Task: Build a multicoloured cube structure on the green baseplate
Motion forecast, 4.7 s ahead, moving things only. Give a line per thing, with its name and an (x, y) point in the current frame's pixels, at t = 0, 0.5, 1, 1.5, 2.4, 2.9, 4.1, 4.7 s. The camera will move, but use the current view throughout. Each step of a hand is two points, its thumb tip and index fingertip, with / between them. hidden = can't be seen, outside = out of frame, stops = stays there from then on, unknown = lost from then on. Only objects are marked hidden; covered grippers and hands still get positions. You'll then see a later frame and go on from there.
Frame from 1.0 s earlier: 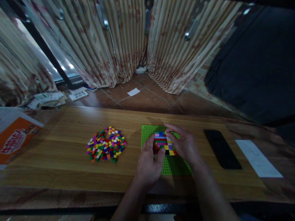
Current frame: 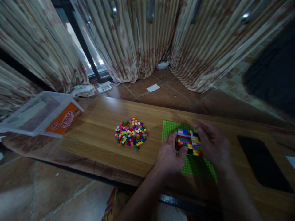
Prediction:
small yellow brick: hidden hidden hidden hidden (156, 139) hidden (153, 130) (167, 137)
left hand: (186, 147)/(180, 132) (119, 118)/(118, 116) (115, 120)/(114, 118) (118, 121)/(118, 118) (153, 130)/(152, 134) (166, 138)/(162, 147) (157, 131)/(155, 128) (170, 138)/(168, 133)
right hand: (198, 128)/(197, 121) (148, 146)/(141, 146) (139, 146)/(133, 146) (153, 151)/(145, 151) (158, 142)/(154, 139) (162, 143)/(162, 142) (156, 148)/(151, 150) (170, 140)/(165, 137)

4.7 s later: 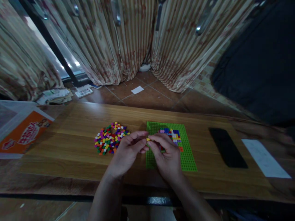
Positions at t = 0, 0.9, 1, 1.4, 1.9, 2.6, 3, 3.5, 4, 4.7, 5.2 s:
small yellow brick: (148, 139) (170, 131) (170, 131) (170, 132) (170, 131) (170, 131) (170, 131) (170, 131) hidden hidden hidden
small yellow brick: (133, 151) (133, 151) (133, 151) (133, 151) (133, 151) (133, 151) (133, 151) (133, 151) (140, 145) (163, 137) (180, 131)
small purple brick: (131, 154) (131, 154) (131, 154) (131, 154) (131, 154) (131, 154) (131, 154) (131, 154) (138, 145) hidden hidden
left hand: (150, 140)/(149, 135) (164, 148)/(161, 137) (164, 148)/(161, 137) (164, 149)/(161, 136) (163, 149)/(161, 136) (163, 150)/(162, 137) (131, 129)/(131, 127) (123, 129)/(123, 127) (136, 137)/(135, 146) (144, 141)/(139, 155) (137, 140)/(140, 143)
right hand: (151, 142)/(146, 139) (172, 132)/(169, 131) (172, 132)/(170, 131) (173, 131)/(171, 130) (171, 131)/(172, 129) (177, 127)/(178, 127) (158, 140)/(157, 139) (135, 156)/(133, 158) (141, 148)/(139, 149) (144, 148)/(139, 150) (181, 129)/(182, 125)

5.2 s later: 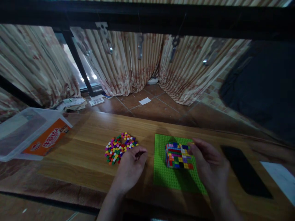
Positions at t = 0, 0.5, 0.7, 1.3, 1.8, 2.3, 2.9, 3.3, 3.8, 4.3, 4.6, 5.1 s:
small yellow brick: (189, 147) (181, 146) stops
small purple brick: hidden hidden hidden hidden hidden hidden (159, 154) (163, 156) (200, 139) (186, 144) (184, 144) (181, 145)
left hand: (147, 153)/(150, 156) (156, 154)/(160, 155) (156, 154)/(160, 156) (155, 156)/(159, 155) (154, 155)/(159, 154) (156, 156)/(159, 153) (160, 155)/(160, 146) (167, 157)/(164, 146) (162, 154)/(161, 151) (168, 160)/(167, 156) (169, 162)/(168, 158) (169, 162)/(169, 159)
right hand: (191, 145)/(191, 142) (184, 147)/(182, 149) (181, 147)/(180, 148) (184, 146)/(183, 144) (181, 144)/(177, 144) (180, 144)/(177, 144) (181, 149)/(175, 146) (165, 157)/(156, 152) (198, 142)/(199, 139) (188, 145)/(186, 143) (188, 145)/(184, 143) (184, 145)/(179, 143)

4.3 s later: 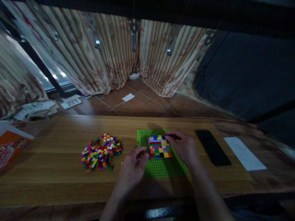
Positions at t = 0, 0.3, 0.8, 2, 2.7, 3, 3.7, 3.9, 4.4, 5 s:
small yellow brick: (122, 163) (122, 163) (122, 163) (122, 163) (122, 163) (122, 165) (124, 157) (125, 154) (127, 148) (168, 135)
left hand: (148, 154)/(148, 150) (150, 155)/(150, 151) (150, 156)/(150, 152) (150, 157)/(152, 152) (116, 142)/(117, 139) (98, 142)/(100, 140) (68, 146)/(71, 144) (68, 147)/(71, 144) (89, 144)/(90, 142) (128, 148)/(130, 146)
right hand: (166, 136)/(165, 134) (167, 136)/(164, 134) (163, 137)/(159, 136) (162, 135)/(159, 136) (167, 136)/(166, 133) (125, 168)/(118, 168) (121, 159)/(118, 164) (121, 155)/(118, 157) (124, 152)/(123, 150) (166, 135)/(168, 135)

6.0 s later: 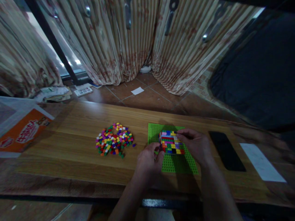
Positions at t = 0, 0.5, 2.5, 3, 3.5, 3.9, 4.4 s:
small purple brick: (135, 145) (135, 145) (132, 147) (139, 145) (185, 130) (179, 131) (176, 131)
left hand: (162, 153)/(162, 147) (163, 153)/(162, 147) (167, 171)/(171, 171) (157, 159)/(162, 158) (159, 148)/(160, 144) (163, 149)/(161, 143) (163, 150)/(161, 143)
right hand: (176, 134)/(176, 133) (176, 133)/(176, 130) (134, 148)/(131, 144) (138, 147)/(134, 146) (186, 128)/(185, 128) (179, 130)/(176, 130) (176, 131)/(175, 131)

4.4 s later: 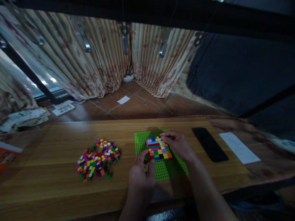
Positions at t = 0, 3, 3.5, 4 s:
left hand: (151, 160)/(149, 152) (160, 175)/(164, 173) (119, 162)/(121, 155) (126, 151)/(128, 157)
right hand: (161, 137)/(160, 136) (122, 161)/(119, 160) (126, 158)/(122, 152) (129, 156)/(125, 149)

